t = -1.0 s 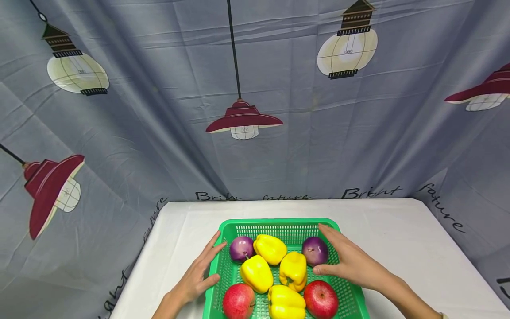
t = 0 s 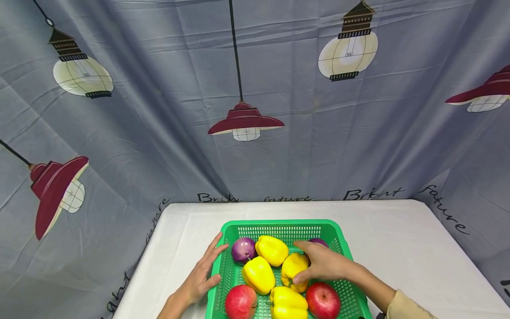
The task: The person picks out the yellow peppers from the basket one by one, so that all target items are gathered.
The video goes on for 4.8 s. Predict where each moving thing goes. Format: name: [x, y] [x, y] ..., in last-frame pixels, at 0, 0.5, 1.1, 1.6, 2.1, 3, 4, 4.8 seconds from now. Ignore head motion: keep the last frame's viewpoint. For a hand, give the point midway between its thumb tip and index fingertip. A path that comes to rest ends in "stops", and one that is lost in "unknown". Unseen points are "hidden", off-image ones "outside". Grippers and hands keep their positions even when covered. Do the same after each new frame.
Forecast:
yellow bell pepper: [295, 271] [293, 272] [294, 274] [294, 274] [295, 273] [301, 261] [328, 247] [355, 248]
right hand: [298, 262] [292, 268] [298, 279] [297, 280] [298, 277] [303, 256] [333, 238] [364, 242]

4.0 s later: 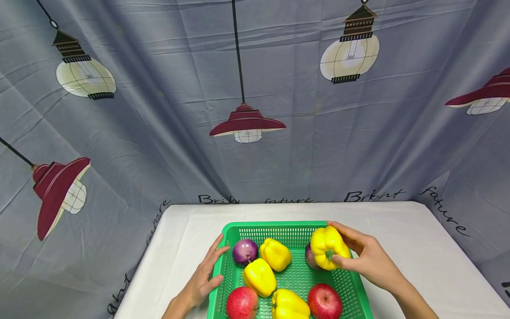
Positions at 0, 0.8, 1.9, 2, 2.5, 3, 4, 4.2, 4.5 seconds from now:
yellow bell pepper: [330, 248] [357, 249] [371, 254] [371, 255] [370, 259] [368, 261] [369, 263] stops
right hand: [335, 240] [365, 244] [379, 248] [379, 249] [378, 252] [376, 254] [375, 254] [375, 255] [378, 258]

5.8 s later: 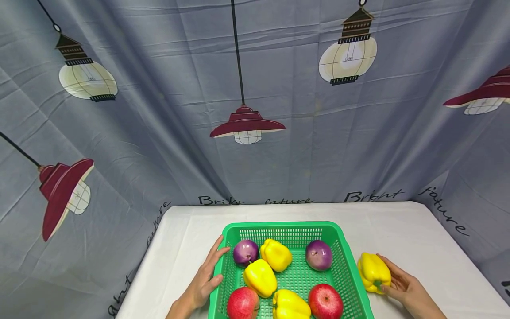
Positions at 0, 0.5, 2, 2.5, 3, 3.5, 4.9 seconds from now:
right hand: [383, 273] [387, 276] [390, 271] [386, 263] [374, 256] [356, 253] [300, 258]

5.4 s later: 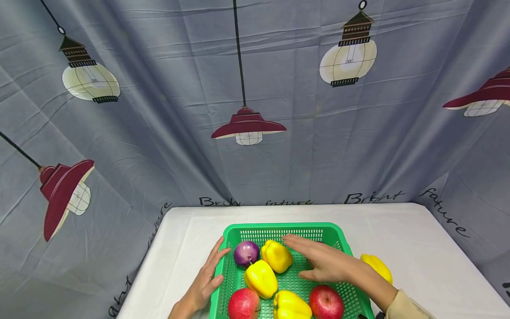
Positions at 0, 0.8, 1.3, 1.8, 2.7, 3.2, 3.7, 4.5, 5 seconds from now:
yellow bell pepper: [277, 256] [277, 256] [273, 256] [275, 258] [280, 259] [283, 256] [288, 252] [299, 250] [303, 254]
right hand: [294, 259] [283, 267] [278, 265] [279, 257] [284, 258] [288, 255] [291, 249] [301, 249] [306, 252]

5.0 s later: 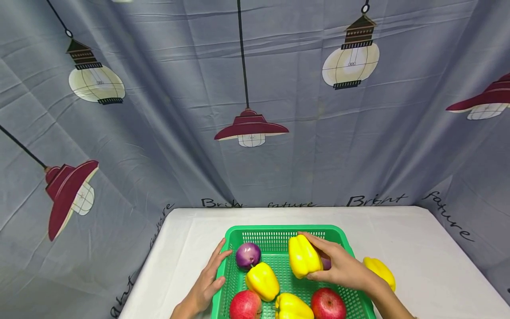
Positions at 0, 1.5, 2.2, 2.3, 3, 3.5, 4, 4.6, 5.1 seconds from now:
yellow bell pepper: [305, 256] [371, 269] [387, 272] [391, 272] [417, 276] [421, 279] [414, 281] stops
right hand: [308, 254] [377, 267] [394, 271] [397, 271] [421, 274] [428, 276] [421, 280] [417, 281] [418, 277]

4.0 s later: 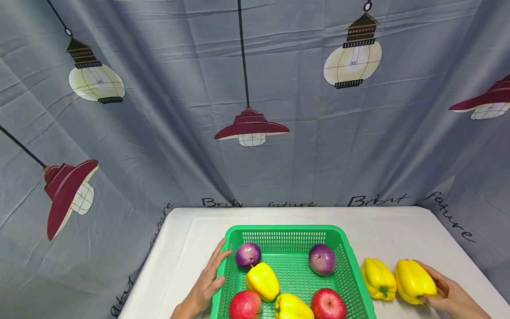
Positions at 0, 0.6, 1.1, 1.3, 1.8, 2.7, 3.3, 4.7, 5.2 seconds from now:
right hand: [422, 281] [419, 282] [419, 278] [421, 279] [422, 281] [422, 280] [424, 277] [396, 261] [381, 265]

